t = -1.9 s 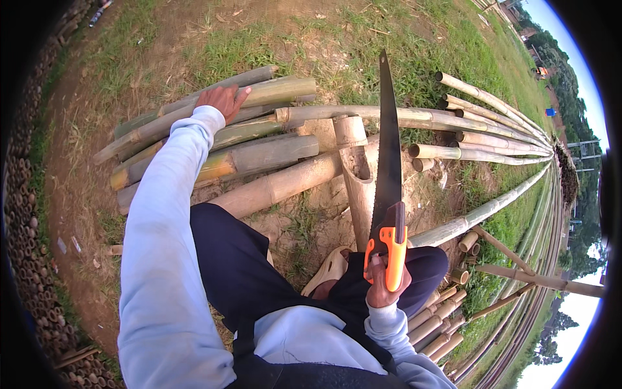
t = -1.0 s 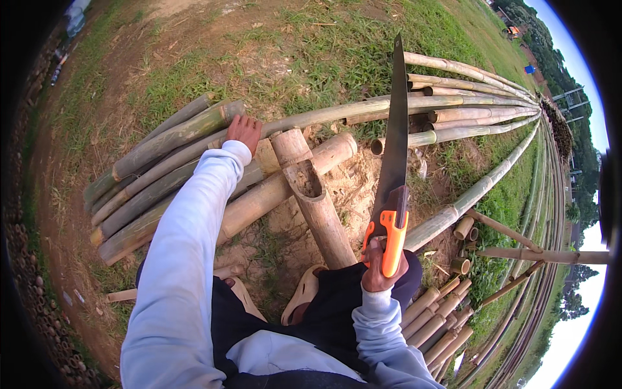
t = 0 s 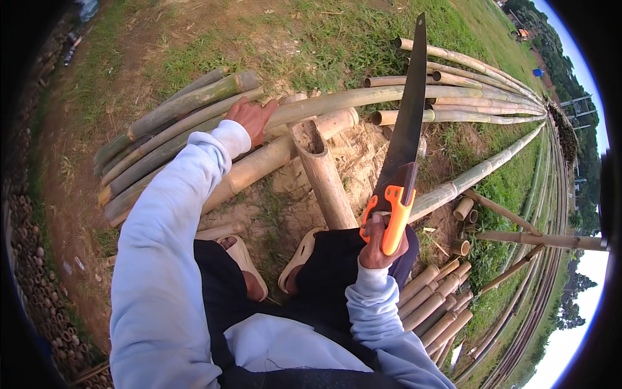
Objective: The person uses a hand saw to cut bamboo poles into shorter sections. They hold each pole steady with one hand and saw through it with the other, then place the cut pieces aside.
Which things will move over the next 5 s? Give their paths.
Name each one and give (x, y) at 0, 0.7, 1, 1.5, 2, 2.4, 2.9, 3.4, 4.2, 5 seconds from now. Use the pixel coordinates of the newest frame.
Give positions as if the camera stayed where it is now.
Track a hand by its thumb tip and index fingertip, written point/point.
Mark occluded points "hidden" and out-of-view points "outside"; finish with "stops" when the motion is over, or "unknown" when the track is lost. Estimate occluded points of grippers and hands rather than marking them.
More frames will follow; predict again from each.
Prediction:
hand saw with orange handle: (403, 154) (353, 149) (335, 152) (333, 149) (329, 149) (352, 151) (346, 146) (335, 165) (341, 156) (312, 182)
long pale bamboo pole: (379, 94) (296, 136) (284, 151) (284, 151) (284, 151) (284, 151) (284, 151) (342, 133) (359, 127) (335, 134)
thin bamboo measuring stick: (209, 233) (209, 233) (209, 233) (166, 252) (143, 226) (182, 172) (196, 159) (223, 155) (233, 151) (222, 155)
left hand: (254, 133)/(265, 106) (137, 210)/(129, 187) (189, 250)/(183, 235) (200, 240)/(197, 229) (189, 208)/(181, 188) (223, 163)/(206, 145) (235, 153)/(225, 137) (240, 158)/(230, 145) (234, 169)/(228, 149) (225, 170)/(221, 155)
right hand: (378, 216)/(377, 214) (349, 212)/(347, 216) (337, 217)/(337, 218) (341, 215)/(338, 221) (342, 211)/(340, 220) (358, 212)/(354, 219) (351, 211)/(350, 216) (342, 222)/(342, 219) (337, 217)/(342, 211) (313, 237)/(318, 236)

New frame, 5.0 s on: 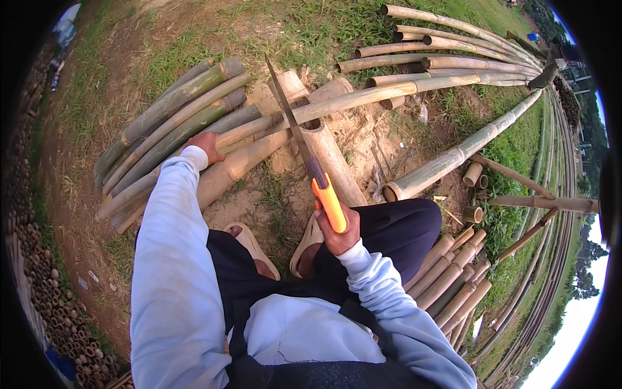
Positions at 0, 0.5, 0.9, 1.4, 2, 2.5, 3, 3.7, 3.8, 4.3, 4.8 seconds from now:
hand saw with orange handle: (309, 156) (304, 151) (313, 177) (315, 186) (286, 114) (319, 192) (320, 193) (286, 112) (285, 113) (298, 142) (288, 119)
long pale bamboo pole: (328, 106) (321, 107) (318, 109) stops
thin bamboo measuring stick: (216, 143) (216, 142) (215, 145) (215, 146) (213, 141) (213, 144) (216, 142) (144, 209) stops
left hand: (222, 158)/(216, 144) (222, 158)/(216, 143) (221, 161)/(214, 146) (221, 161)/(214, 146) (222, 158)/(213, 143) (221, 160)/(213, 147) (221, 159)/(214, 145) (232, 160)/(215, 131) (230, 154)/(216, 129) (229, 152)/(216, 139) (230, 150)/(217, 138)
right hand: (317, 213)/(322, 212) (314, 205)/(320, 206) (326, 235)/(329, 230) (331, 244)/(331, 235) (291, 158)/(301, 158) (335, 250)/(336, 242) (330, 244)/(332, 239) (299, 165)/(301, 164) (298, 166)/(302, 167) (311, 205)/(316, 206) (301, 178)/(307, 181)

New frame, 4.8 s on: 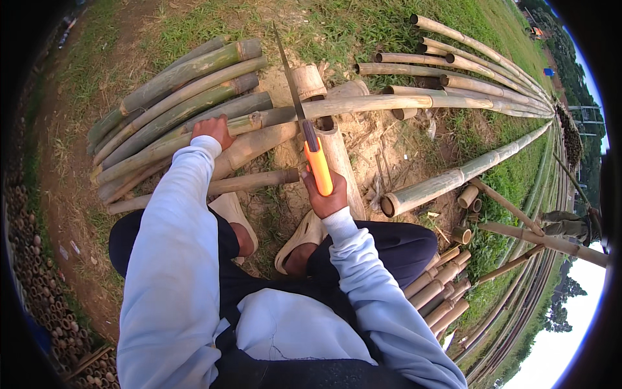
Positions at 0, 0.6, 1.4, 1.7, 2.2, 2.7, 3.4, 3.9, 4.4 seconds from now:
hand saw with orange handle: (302, 117) (310, 137) (326, 199) (307, 133) (303, 113) (307, 120) (307, 130) (302, 116) (310, 151)
right hand: (306, 180)/(311, 184) (313, 204)/(317, 207) (332, 260)/(333, 258) (310, 198)/(314, 202) (305, 170)/(310, 177) (308, 184)/(314, 191) (310, 191)/(315, 194) (304, 169)/(310, 174) (313, 218)/(319, 221)

